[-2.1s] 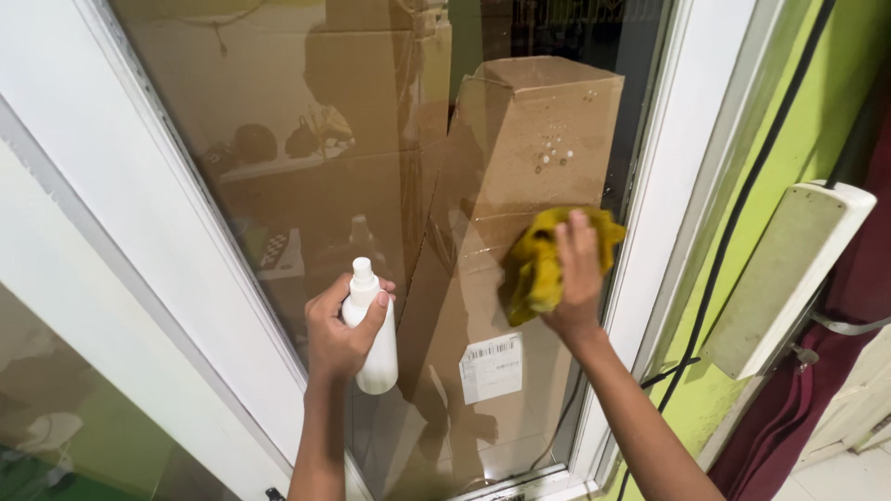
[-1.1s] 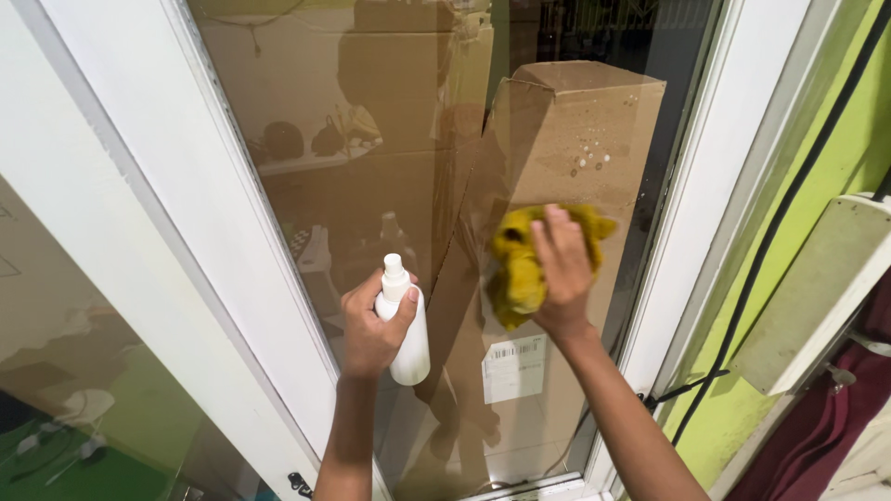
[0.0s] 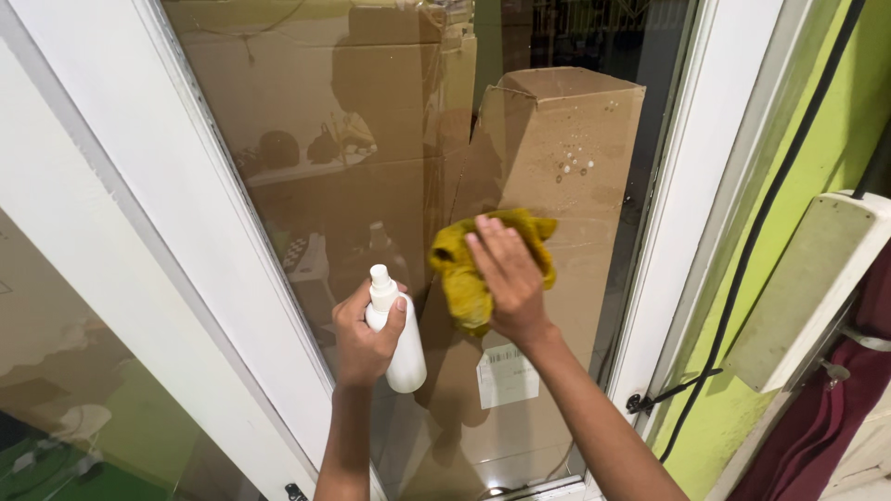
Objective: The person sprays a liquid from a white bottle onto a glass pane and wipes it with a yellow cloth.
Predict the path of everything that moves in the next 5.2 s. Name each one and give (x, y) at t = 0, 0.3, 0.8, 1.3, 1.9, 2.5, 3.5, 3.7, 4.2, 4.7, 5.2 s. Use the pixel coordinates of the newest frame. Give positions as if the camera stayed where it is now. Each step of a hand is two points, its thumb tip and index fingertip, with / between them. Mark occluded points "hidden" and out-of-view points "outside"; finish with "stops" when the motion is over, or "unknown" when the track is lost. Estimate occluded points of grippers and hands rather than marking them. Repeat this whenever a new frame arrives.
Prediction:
white spray bottle: (397, 334) (398, 334) (398, 331) (400, 329) (445, 325) (421, 316) (444, 319) (446, 315) (444, 310) stops
yellow cloth: (490, 264) (551, 261) (482, 275) (546, 294) (606, 249) (515, 260) (623, 228) (616, 231) (529, 267) (614, 214) (523, 244)
left hand: (402, 299)/(400, 292) (405, 299)/(402, 292) (408, 295)/(406, 286) (426, 295)/(416, 288) (464, 280)/(450, 286) (432, 264)/(438, 268) (462, 281)/(456, 287) (458, 270)/(452, 277) (452, 259)/(445, 263) stops
right hand: (481, 269)/(474, 233) (521, 260)/(550, 224) (471, 278)/(470, 242) (520, 299)/(537, 268) (578, 246)/(608, 210) (495, 266)/(503, 224) (596, 215)/(628, 176) (587, 223)/(621, 186) (512, 274)/(516, 235) (583, 212)/(613, 171) (494, 242)/(517, 201)

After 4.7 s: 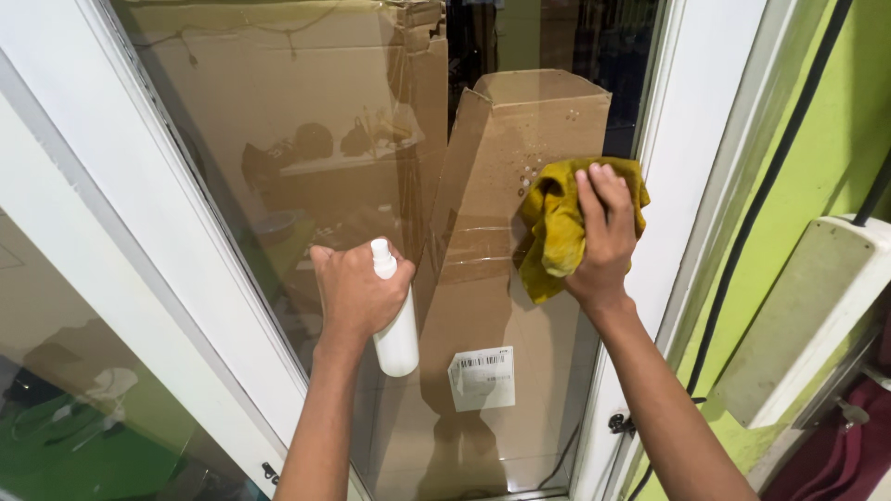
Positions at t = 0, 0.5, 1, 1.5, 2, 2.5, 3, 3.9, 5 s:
white spray bottle: (391, 312) (391, 312) (393, 315) (375, 310) (347, 302) (350, 300) (350, 301) (356, 300) (391, 298)
yellow cloth: (579, 223) (479, 249) (544, 238) (578, 232) (475, 240) (455, 252) (532, 246) (494, 260) (583, 258)
left hand: (402, 264)/(400, 268) (403, 265)/(398, 267) (401, 266)/(396, 267) (390, 262)/(386, 263) (358, 247)/(364, 254) (359, 248)/(362, 250) (360, 249)/(364, 251) (366, 245)/(368, 245) (406, 247)/(411, 255)
right hand: (548, 219)/(577, 177) (451, 245)/(471, 205) (525, 230)/(533, 191) (547, 218)/(584, 181) (453, 234)/(471, 193) (449, 252)/(434, 219) (504, 233)/(545, 201) (484, 259)/(474, 224) (554, 250)/(579, 213)

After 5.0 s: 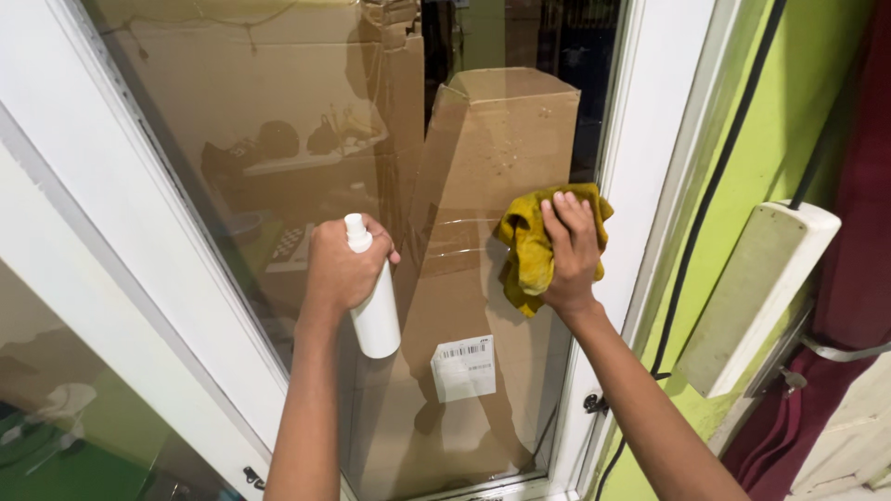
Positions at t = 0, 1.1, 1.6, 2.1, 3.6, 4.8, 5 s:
white spray bottle: (370, 289) (370, 292) (371, 292) (340, 295) (323, 292) stops
yellow cloth: (551, 244) (514, 196) (470, 217) (555, 193) (524, 235) (483, 167) (559, 122)
left hand: (382, 239)/(388, 247) (380, 244)/(385, 251) (379, 243)/(383, 250) (357, 245)/(365, 248) (324, 237)/(335, 243) (321, 241)/(331, 248) (321, 242)/(329, 250)
right hand: (525, 237)/(546, 201) (475, 184)/(515, 146) (453, 219)/(448, 183) (528, 177)/(555, 139) (495, 225)/(521, 190) (456, 165)/(450, 132) (516, 112)/(547, 68)

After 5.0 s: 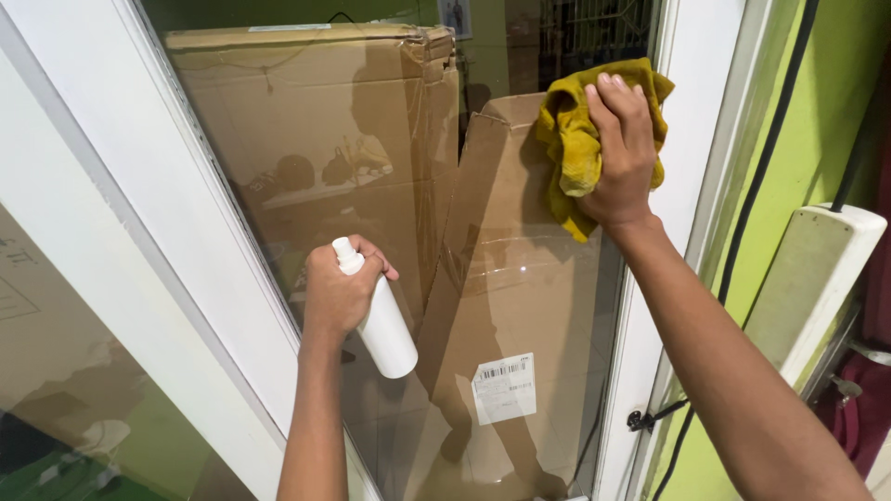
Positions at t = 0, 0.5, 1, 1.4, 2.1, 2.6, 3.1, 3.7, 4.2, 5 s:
white spray bottle: (377, 312) (376, 309) (375, 310) (373, 308) (380, 311) (380, 311) (381, 296) (392, 289) (390, 291) (342, 305)
yellow cloth: (600, 139) (593, 212) (587, 276) (587, 295) (598, 198) (604, 138) (595, 217) (592, 280) (593, 273) (552, 161)
left hand: (375, 261)/(383, 269) (375, 260)/(382, 267) (375, 258)/(384, 264) (381, 253)/(387, 260) (373, 261)/(381, 269) (381, 261)/(386, 269) (390, 241)/(396, 249) (389, 233)/(395, 241) (388, 236)/(394, 244) (350, 246)/(358, 250)
right hand: (557, 131)/(587, 90) (573, 194)/(597, 162) (562, 271)/(590, 238) (558, 299)/(581, 265) (562, 188)/(595, 150) (567, 126)/(599, 81) (558, 209)/(588, 169) (557, 284)/(583, 247) (561, 277)/(580, 238) (511, 147)/(540, 100)

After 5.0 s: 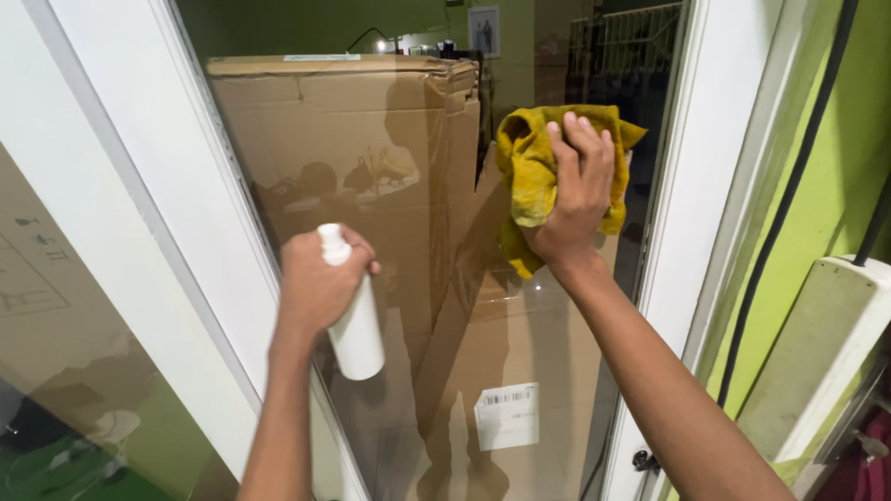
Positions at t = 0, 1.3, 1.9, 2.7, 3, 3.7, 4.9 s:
white spray bottle: (349, 306) (265, 298) (263, 298) (268, 297) (264, 299) (501, 342) (471, 319)
yellow cloth: (565, 180) (373, 220) (548, 197) (423, 231) (513, 205) (616, 213) (607, 268)
left hand: (361, 249)/(369, 254) (274, 235)/(288, 246) (271, 236)/(283, 248) (273, 233)/(287, 244) (267, 235)/(277, 242) (519, 335)/(459, 272) (489, 290)/(451, 243)
right hand: (525, 164)/(556, 119) (355, 225)/(341, 185) (522, 183)/(545, 154) (410, 234)/(391, 201) (490, 213)/(487, 180) (575, 213)/(603, 177) (568, 270)/(593, 234)

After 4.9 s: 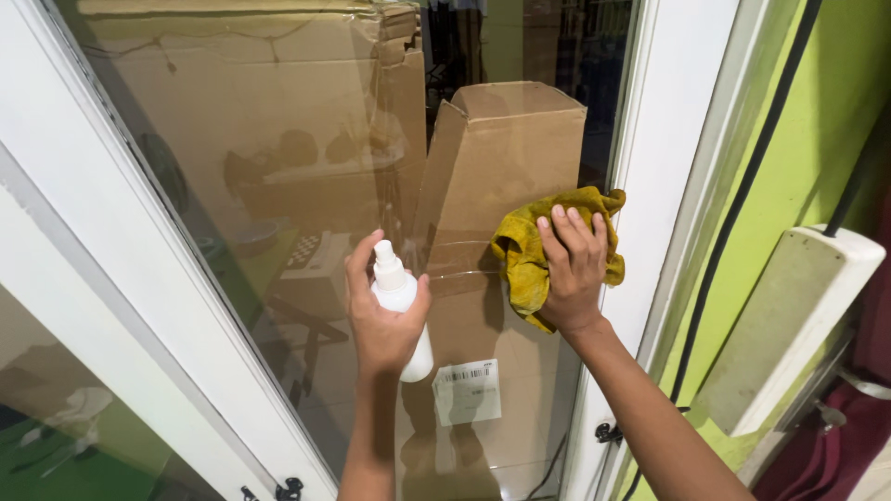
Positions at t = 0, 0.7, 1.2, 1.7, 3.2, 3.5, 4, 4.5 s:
white spray bottle: (402, 313) (397, 314) (350, 298) (346, 301) (338, 306) (336, 305) (340, 309) (374, 383)
yellow cloth: (557, 255) (549, 270) (517, 270) (447, 264) (502, 208) (545, 170) (481, 206) (523, 243)
left hand: (425, 281)/(378, 232) (418, 278)/(383, 228) (365, 259)/(329, 210) (357, 261)/(325, 215) (356, 267)/(324, 206) (355, 266)/(319, 204) (365, 269)/(313, 208) (412, 358)/(365, 293)
right hand: (517, 256)/(541, 218) (511, 265)/(541, 234) (483, 261)/(516, 229) (424, 266)/(432, 228) (488, 202)/(475, 179) (504, 157)/(527, 117) (450, 223)/(451, 172) (512, 256)/(489, 214)

